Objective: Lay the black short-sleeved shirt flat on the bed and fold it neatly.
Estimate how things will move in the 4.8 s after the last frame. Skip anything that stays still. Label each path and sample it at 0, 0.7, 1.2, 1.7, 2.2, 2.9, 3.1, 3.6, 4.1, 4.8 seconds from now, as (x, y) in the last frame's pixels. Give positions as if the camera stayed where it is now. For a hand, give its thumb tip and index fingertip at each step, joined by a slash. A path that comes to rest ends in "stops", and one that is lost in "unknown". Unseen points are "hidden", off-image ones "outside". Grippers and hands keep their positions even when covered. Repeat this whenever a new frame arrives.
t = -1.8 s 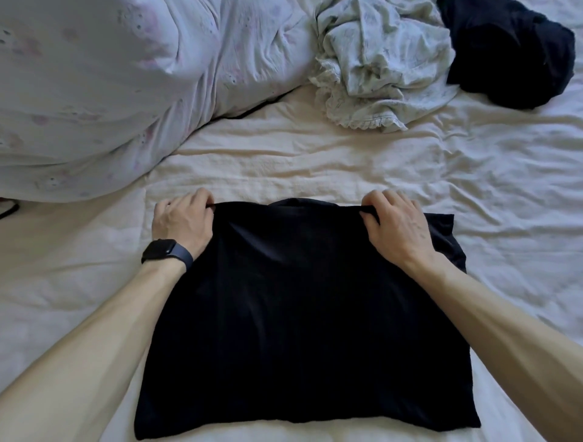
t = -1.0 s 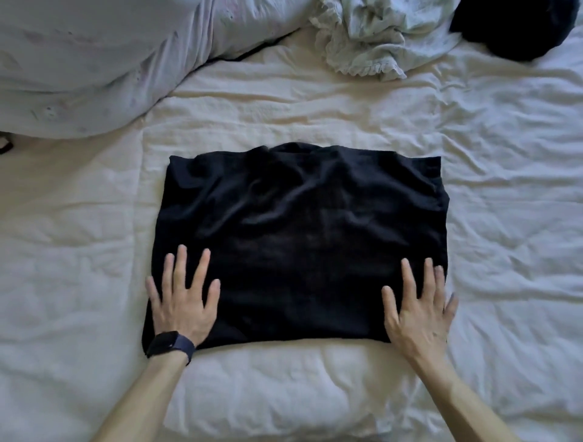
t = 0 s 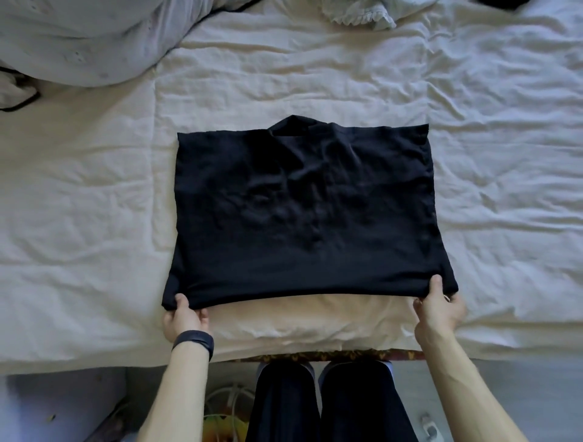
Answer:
black short-sleeved shirt: (306, 214) (308, 227) (310, 226) (306, 221) (299, 222) (299, 222) (299, 222) (302, 218) (288, 212) (297, 215)
left hand: (182, 295)/(186, 300) (265, 201)/(248, 172) (277, 141)/(270, 149) (281, 176)/(272, 147) (297, 210)/(293, 178) (384, 254)/(377, 222) (440, 314)/(430, 276) (433, 282)/(428, 277) (380, 259)/(376, 254) (398, 277)/(397, 269)
right hand: (436, 275)/(434, 278) (369, 192)/(383, 177) (325, 142)/(329, 138) (325, 168)/(338, 146) (349, 198)/(364, 172) (439, 157)/(451, 146) (466, 247)/(480, 230) (481, 265)/(480, 256) (438, 223)/(429, 234) (407, 182)/(411, 182)

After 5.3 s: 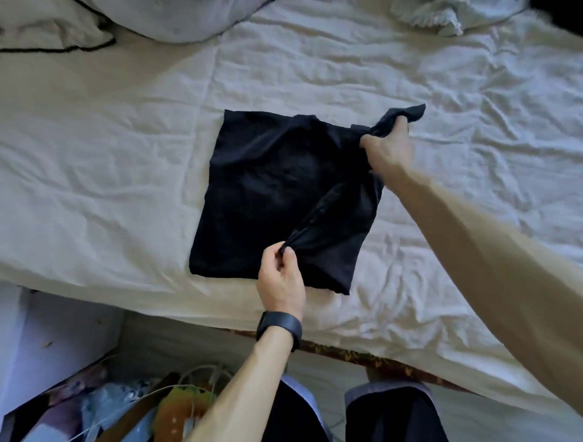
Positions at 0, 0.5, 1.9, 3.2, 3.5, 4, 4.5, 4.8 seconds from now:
black short-sleeved shirt: (290, 199) (256, 206) (261, 197) (245, 280) (250, 252) (263, 231) stops
left hand: (286, 248)/(287, 243) (188, 262)/(193, 261) (201, 248)/(202, 249) (184, 310)/(187, 304) (203, 220)/(203, 223) (223, 181)/(220, 186) (226, 187)/(218, 188) (247, 188)/(241, 189)
right hand: (370, 140)/(383, 128) (228, 148)/(238, 138) (301, 265)/(300, 274) (309, 327)/(306, 326) (313, 242)/(314, 254) (328, 207)/(329, 218) (321, 209)/(332, 217) (312, 202)/(316, 201)

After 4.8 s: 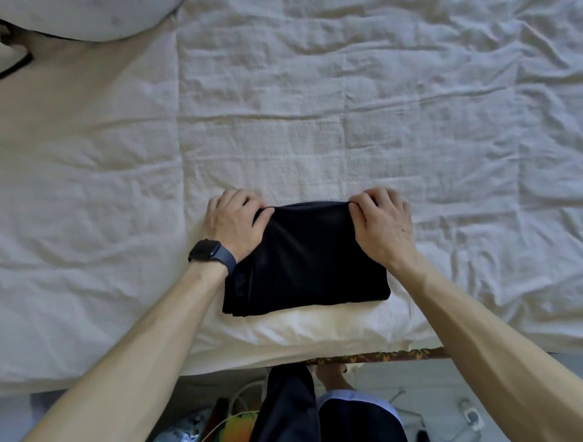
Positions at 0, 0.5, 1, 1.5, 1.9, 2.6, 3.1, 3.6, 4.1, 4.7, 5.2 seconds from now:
black short-sleeved shirt: (308, 258) (311, 259) (311, 259) (308, 259) (309, 260) (312, 262) (343, 260) hidden hidden hidden hidden
left hand: (269, 208)/(260, 210) (306, 238)/(300, 202) (270, 233)/(253, 197) (241, 241)/(235, 247) (250, 236)/(231, 234) (258, 238)/(231, 212) (262, 233)/(252, 215) unknown
right hand: (353, 205)/(353, 201) (335, 223)/(340, 201) (348, 227)/(365, 196) (365, 220)/(373, 222) (367, 230)/(368, 223) (372, 232)/(375, 221) (413, 232)/(419, 220) unknown

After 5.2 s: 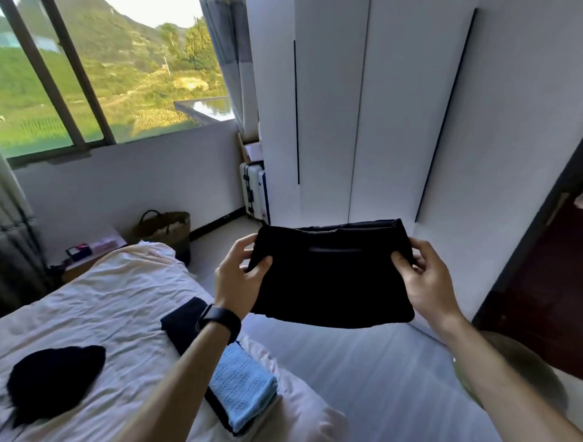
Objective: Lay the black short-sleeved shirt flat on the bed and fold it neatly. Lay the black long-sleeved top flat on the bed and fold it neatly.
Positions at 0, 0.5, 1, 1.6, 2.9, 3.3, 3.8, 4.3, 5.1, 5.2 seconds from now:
black short-sleeved shirt: (332, 273) (333, 235) (299, 234) (256, 243) (194, 322) (188, 318) (195, 329) (185, 329) stops
left hand: (269, 258)/(263, 236) (286, 238)/(284, 219) (267, 251)/(258, 245) (243, 272)/(231, 275) (197, 348)/(192, 363) (185, 337)/(176, 356) (230, 330)/(201, 327) (181, 335)/(175, 352) (136, 366)/(123, 382) (135, 371)/(119, 388)
right hand: (391, 251)/(394, 241) (367, 209)/(367, 201) (311, 210)/(309, 202) (250, 223)/(247, 219) (170, 316)/(167, 319) (170, 307)/(162, 309) (189, 299)/(192, 298) (164, 319)/(153, 323) (120, 339)/(110, 343) (108, 348)/(93, 352)

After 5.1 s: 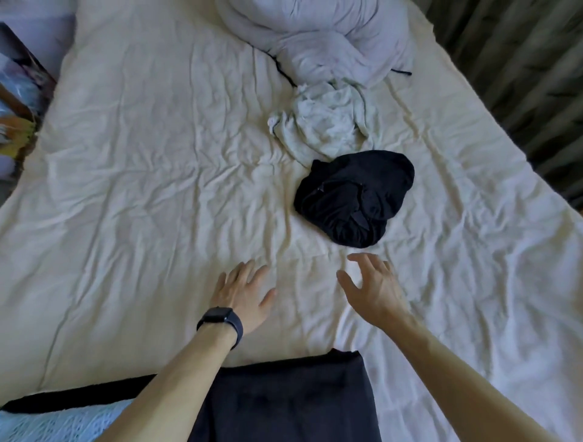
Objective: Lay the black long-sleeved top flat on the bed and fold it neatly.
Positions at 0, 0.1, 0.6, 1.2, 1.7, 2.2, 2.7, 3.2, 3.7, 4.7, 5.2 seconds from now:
black long-sleeved top: (353, 196) (353, 196) (350, 196) outside hidden outside outside outside outside outside outside
left hand: (272, 285)/(267, 262) (274, 282)/(267, 257) (271, 298)/(264, 267) outside unknown
right hand: (340, 271)/(349, 255) (338, 251)/(350, 230) (343, 243)/(343, 231) outside unknown

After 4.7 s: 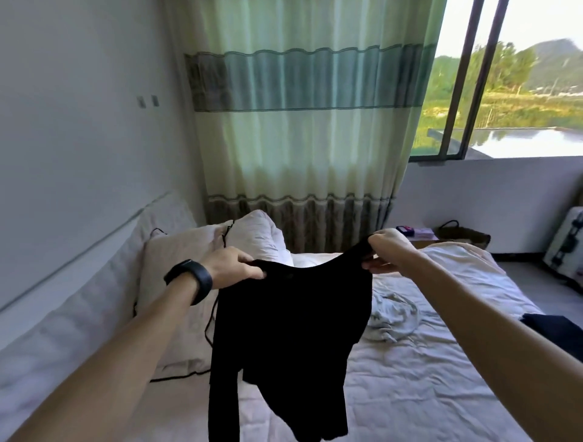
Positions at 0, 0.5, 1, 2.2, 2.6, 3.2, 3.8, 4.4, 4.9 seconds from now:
black long-sleeved top: (293, 333) (311, 336) (324, 347) outside outside (331, 344) (376, 328) (348, 323) (321, 324)
left hand: (264, 273)/(253, 279) (259, 233)/(249, 246) (242, 239)/(259, 233) outside (272, 400)/(270, 389) (248, 238)/(243, 269) (375, 232)/(364, 232) (310, 226)/(299, 227) (245, 231)/(241, 225)
right hand: (374, 246)/(362, 250) (400, 249)/(389, 251) (387, 263)/(386, 250) outside (422, 381)/(423, 367) (429, 251)/(424, 258) (385, 216)/(377, 204) (450, 269)/(458, 273) (424, 243)/(414, 235)

